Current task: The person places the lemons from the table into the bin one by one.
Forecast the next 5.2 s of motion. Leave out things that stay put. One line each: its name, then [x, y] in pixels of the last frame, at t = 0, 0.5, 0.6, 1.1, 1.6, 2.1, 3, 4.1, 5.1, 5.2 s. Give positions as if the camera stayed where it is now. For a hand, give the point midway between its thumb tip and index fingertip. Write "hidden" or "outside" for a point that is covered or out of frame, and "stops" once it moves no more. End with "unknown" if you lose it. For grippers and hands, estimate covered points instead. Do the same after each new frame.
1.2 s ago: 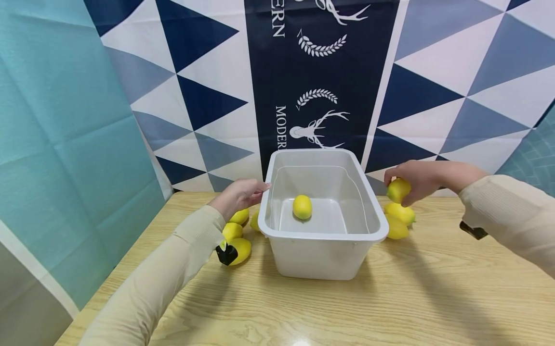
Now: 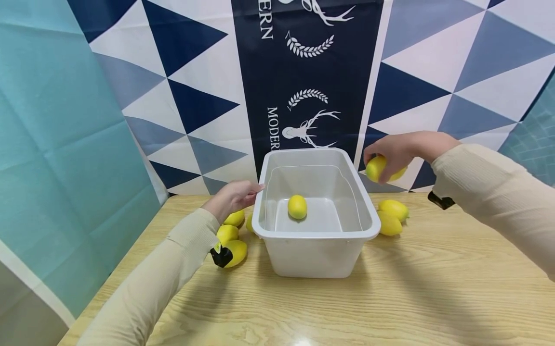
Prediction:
yellow lemon: [383, 168] [372, 166] [369, 166] [357, 166] [346, 168] [331, 170] [316, 174] [319, 199] stops
right hand: [383, 176] [369, 173] [366, 173] [354, 173] [342, 174] [328, 174] [316, 179] [322, 184] [344, 181] [346, 179]

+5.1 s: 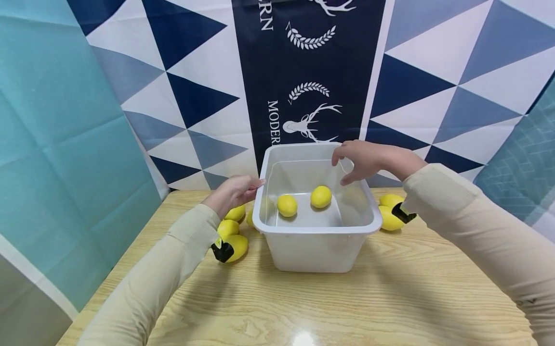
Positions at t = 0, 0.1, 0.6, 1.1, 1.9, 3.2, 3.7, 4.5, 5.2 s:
right hand: [346, 176] [348, 174] [358, 163] [379, 156] [389, 182] [387, 202] [385, 215] [385, 219] unknown

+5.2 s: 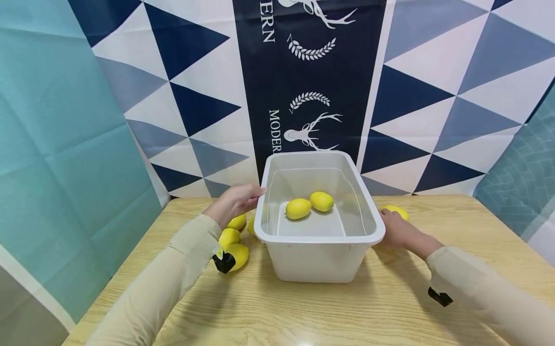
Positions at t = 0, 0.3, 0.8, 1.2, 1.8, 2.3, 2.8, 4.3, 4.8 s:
yellow lemon: hidden hidden [383, 243] [386, 249] [390, 243] [393, 238] [396, 233] [398, 212] [397, 204]

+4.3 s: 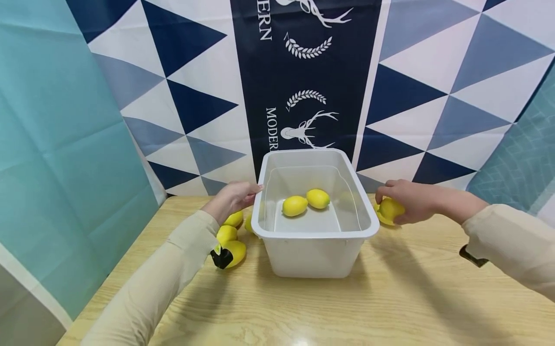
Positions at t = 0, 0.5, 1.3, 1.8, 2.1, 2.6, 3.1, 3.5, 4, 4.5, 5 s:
yellow lemon: [392, 209] [392, 200] [389, 189] [387, 179] [381, 175] [368, 170] [353, 169] [343, 171] [332, 171] [327, 176] [321, 181]
right hand: [394, 216] [395, 208] [392, 196] [386, 183] [378, 180] [363, 176] [348, 174] [339, 176] [329, 177] [324, 180] [318, 185]

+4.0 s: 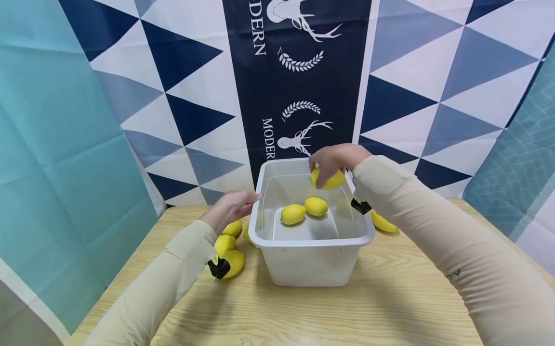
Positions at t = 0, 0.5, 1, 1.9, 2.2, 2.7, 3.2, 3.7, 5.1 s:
yellow lemon: [327, 178] [322, 183] [317, 188] [323, 222] stops
right hand: [324, 183] [320, 187] [314, 191] [321, 186] [330, 185] [341, 179] [351, 175] [364, 177] [388, 205]

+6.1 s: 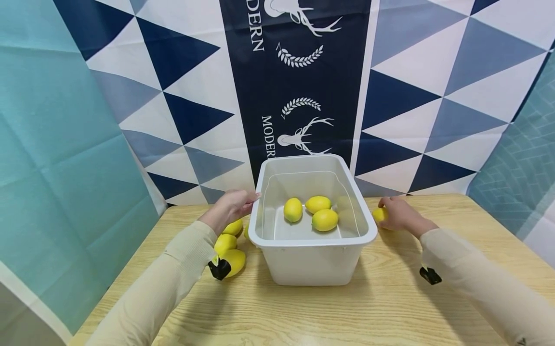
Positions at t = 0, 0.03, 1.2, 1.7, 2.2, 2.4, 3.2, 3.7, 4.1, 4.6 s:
yellow lemon: [383, 216] [383, 216] [383, 221] [384, 222] [384, 218] [383, 215] [380, 207] [380, 203] [380, 197] [379, 193]
right hand: [389, 215] [389, 215] [390, 225] [389, 225] [390, 222] [389, 219] [388, 211] [388, 206] [388, 202] [388, 198]

